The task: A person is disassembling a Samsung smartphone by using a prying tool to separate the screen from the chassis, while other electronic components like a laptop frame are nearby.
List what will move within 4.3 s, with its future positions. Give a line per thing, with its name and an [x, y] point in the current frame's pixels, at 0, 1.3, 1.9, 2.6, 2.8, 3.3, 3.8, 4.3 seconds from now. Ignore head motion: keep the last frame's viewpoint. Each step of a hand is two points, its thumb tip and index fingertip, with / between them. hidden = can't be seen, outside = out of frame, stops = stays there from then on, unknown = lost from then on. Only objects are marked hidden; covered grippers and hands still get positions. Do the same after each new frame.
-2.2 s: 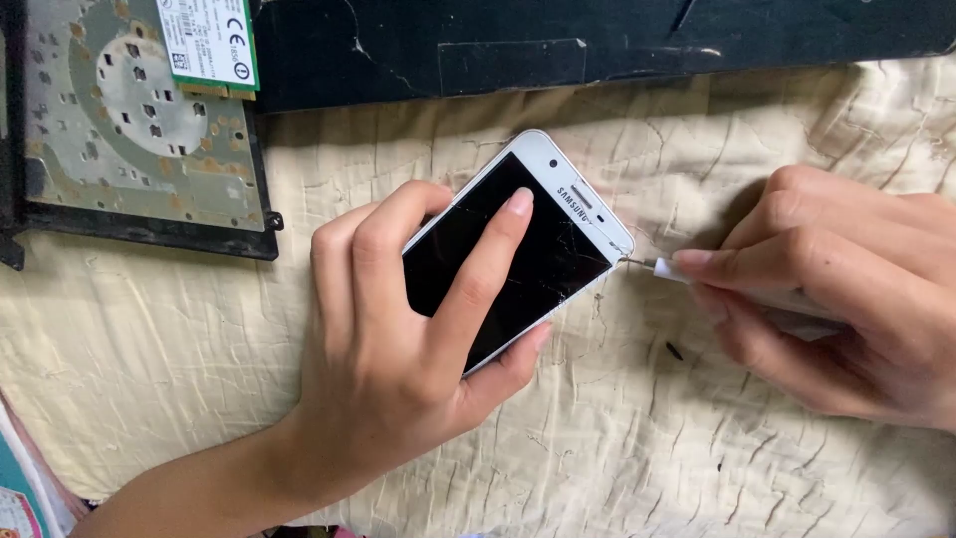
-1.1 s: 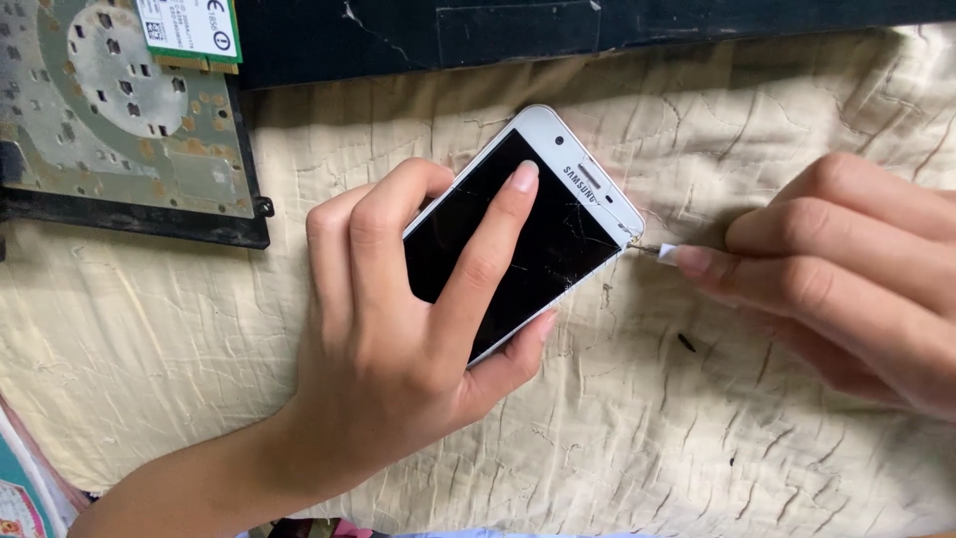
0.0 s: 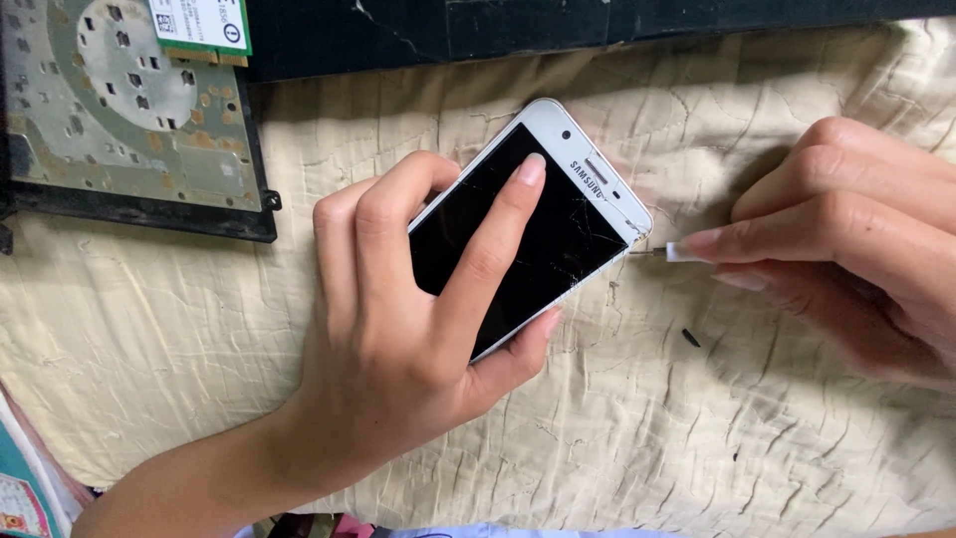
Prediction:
white Samsung smartphone: [481, 257] [482, 259] [481, 259] [481, 256] [479, 261] [482, 261] [497, 263] [502, 259]
white pen-shaped prying tool: [744, 254] [750, 237] [745, 238] [750, 234] [756, 249] [752, 245] [771, 236] [768, 250]
left hand: [556, 294]/[523, 174] [552, 294]/[526, 174] [554, 295]/[524, 173] [552, 294]/[526, 170] [552, 293]/[526, 172] [554, 291]/[530, 171] [626, 252]/[613, 237] [627, 239]/[628, 229]
right hand: [709, 261]/[689, 240] [720, 245]/[689, 228] [715, 254]/[687, 227] [725, 245]/[702, 216] [714, 247]/[696, 233] [710, 250]/[691, 223] [741, 243]/[716, 211] [725, 238]/[701, 228]

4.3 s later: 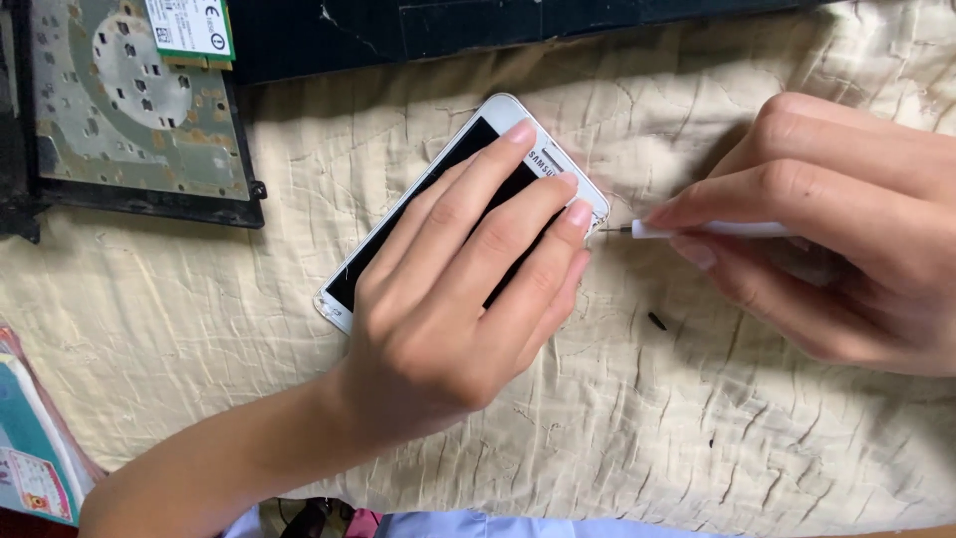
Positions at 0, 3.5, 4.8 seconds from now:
left hand: [580, 221]/[577, 210] [569, 203]/[579, 216] [592, 228]/[577, 253]

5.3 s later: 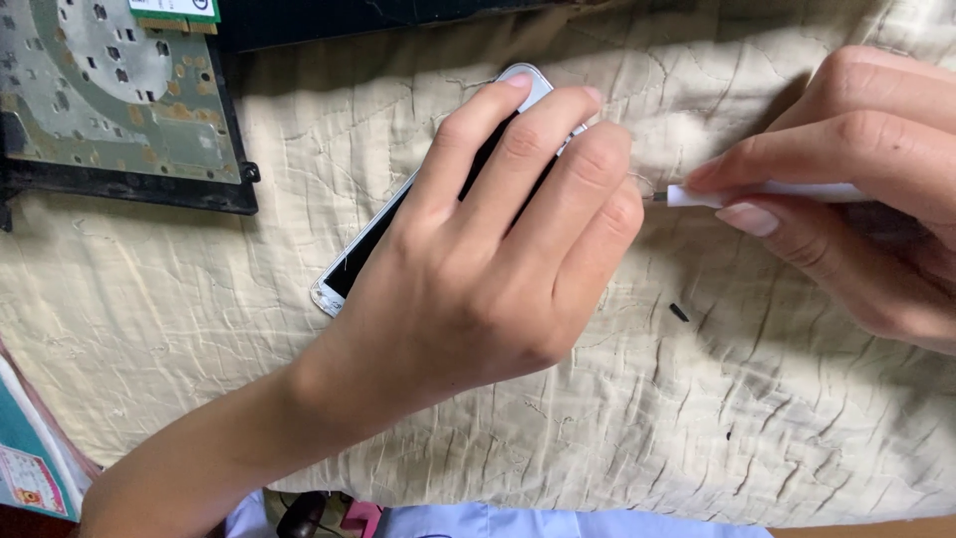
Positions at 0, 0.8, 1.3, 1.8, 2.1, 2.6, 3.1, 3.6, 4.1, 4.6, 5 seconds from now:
white pen-shaped prying tool: hidden [731, 224] [729, 228] [725, 229] [726, 230] [732, 213] [748, 202] [760, 198] [763, 200] [766, 200] [766, 210]
left hand: [616, 166]/[596, 200] [589, 155]/[594, 208] [595, 163]/[590, 200] [582, 172]/[588, 203] [540, 216]/[555, 229] [561, 214]/[545, 221] [345, 51]/[374, 98] outside outside outside [542, 258]/[499, 203]

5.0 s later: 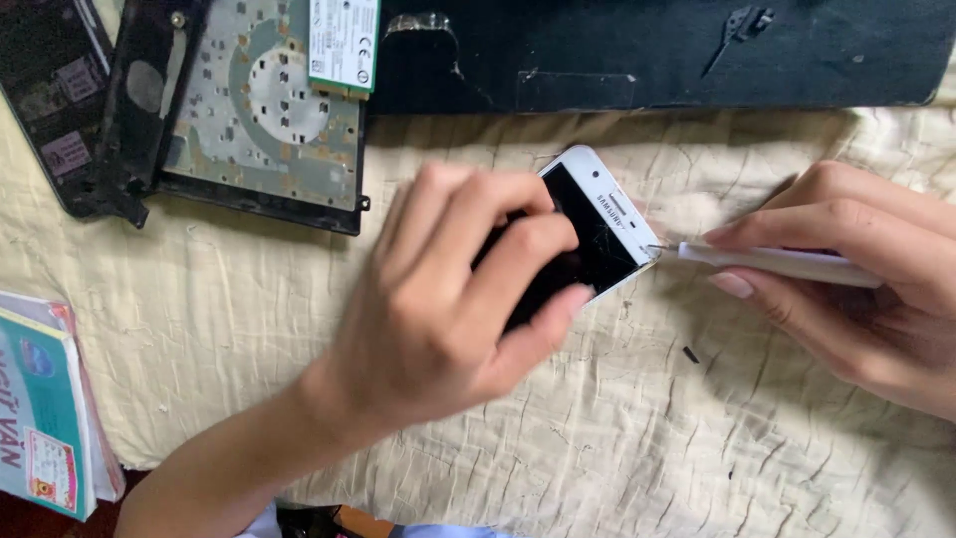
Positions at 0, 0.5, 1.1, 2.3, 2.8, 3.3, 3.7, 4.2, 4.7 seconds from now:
white Samsung smartphone: [518, 269] [521, 259] [532, 255] [535, 249] [535, 246] [531, 244] stops
white pen-shaped prying tool: [754, 260] [745, 284] [741, 299] [721, 317] [725, 305] [715, 299] [717, 296] [729, 280] [726, 274]
left hand: [591, 275]/[560, 234] [618, 264]/[636, 201] [604, 232]/[643, 189] [646, 249]/[646, 187] [639, 241]/[639, 185] [634, 234]/[630, 174] [631, 231]/[629, 172] [633, 241]/[617, 172] [616, 241]/[595, 174]
right hand: [721, 276]/[716, 227] [713, 287]/[711, 264] [710, 293]/[714, 279] [685, 300]/[697, 299] [679, 304]/[694, 281] [685, 290]/[683, 279] [690, 282]/[691, 278] [692, 273]/[710, 234] [701, 276]/[707, 247]

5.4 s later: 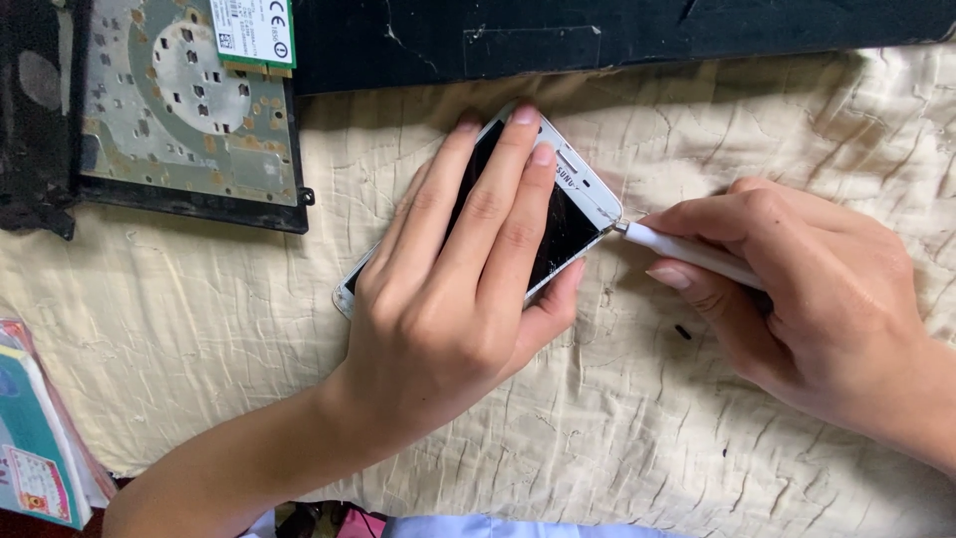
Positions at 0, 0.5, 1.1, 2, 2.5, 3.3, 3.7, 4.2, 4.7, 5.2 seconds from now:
white Samsung smartphone: [478, 241] [476, 242] [474, 243] [454, 240] [444, 231] stops
white pen-shaped prying tool: [696, 256] [698, 255] [697, 251] [687, 257] [678, 258] [670, 253] [668, 249] [669, 243] [672, 242] [679, 248]
left hand: [572, 227]/[543, 154] [570, 225]/[542, 153] [569, 225]/[540, 152] [545, 250]/[516, 160] [535, 249]/[529, 164] [567, 273]/[543, 186] [563, 268]/[547, 188] [553, 263]/[543, 185] [364, 251]/[401, 254] [488, 273]/[467, 211]
right hand: [664, 264]/[674, 223] [665, 258]/[674, 223] [659, 260]/[674, 223] [645, 268]/[647, 236] [645, 262]/[629, 234] [639, 257]/[627, 228] [634, 255]/[626, 224] [633, 246]/[633, 222] [638, 245]/[635, 219] [626, 258]/[632, 223]

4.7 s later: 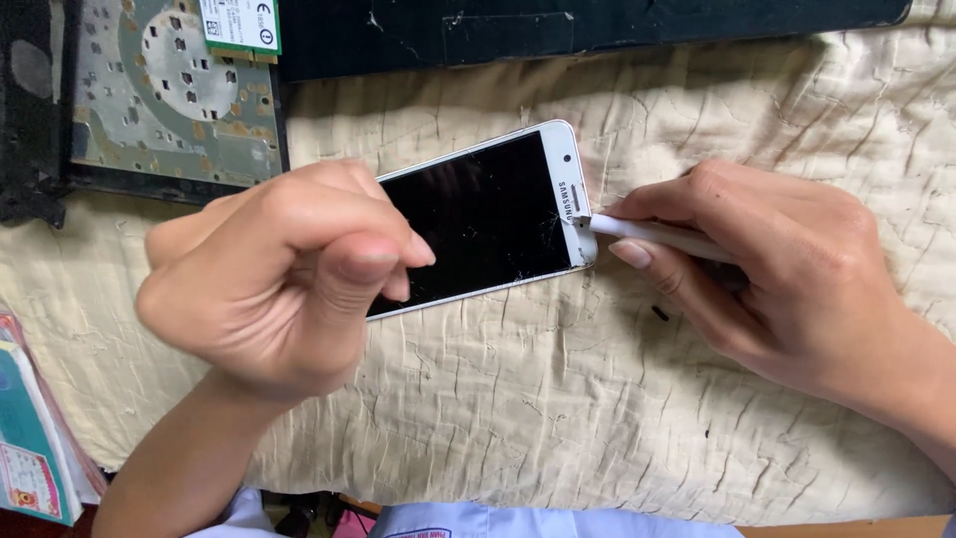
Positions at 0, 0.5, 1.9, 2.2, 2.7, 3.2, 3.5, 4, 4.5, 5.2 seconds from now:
white Samsung smartphone: [453, 224] [453, 224] [446, 250] [458, 248] [459, 244] [451, 267] [396, 289] [379, 271] [355, 282] [399, 330]
white pen-shaped prying tool: [666, 236] [673, 242] [691, 280] [685, 280] [688, 278] [762, 216] [754, 217] [742, 221] [743, 227] [735, 272]
left hand: [380, 242]/[410, 248] [493, 265]/[472, 206] [475, 278]/[440, 189] [491, 271]/[451, 194] [496, 282]/[449, 197] [477, 287]/[444, 261] [448, 228]/[507, 295] [481, 253]/[545, 236] [514, 261]/[578, 244] [422, 341]/[486, 306]
right hand: [634, 240]/[630, 215] [622, 253]/[627, 219] [662, 279]/[642, 239] [666, 266]/[644, 229] [670, 262]/[647, 229] [742, 220]/[732, 180] [724, 224]/[713, 178] [710, 231]/[710, 185] [716, 238]/[713, 186] [722, 269]/[705, 222]

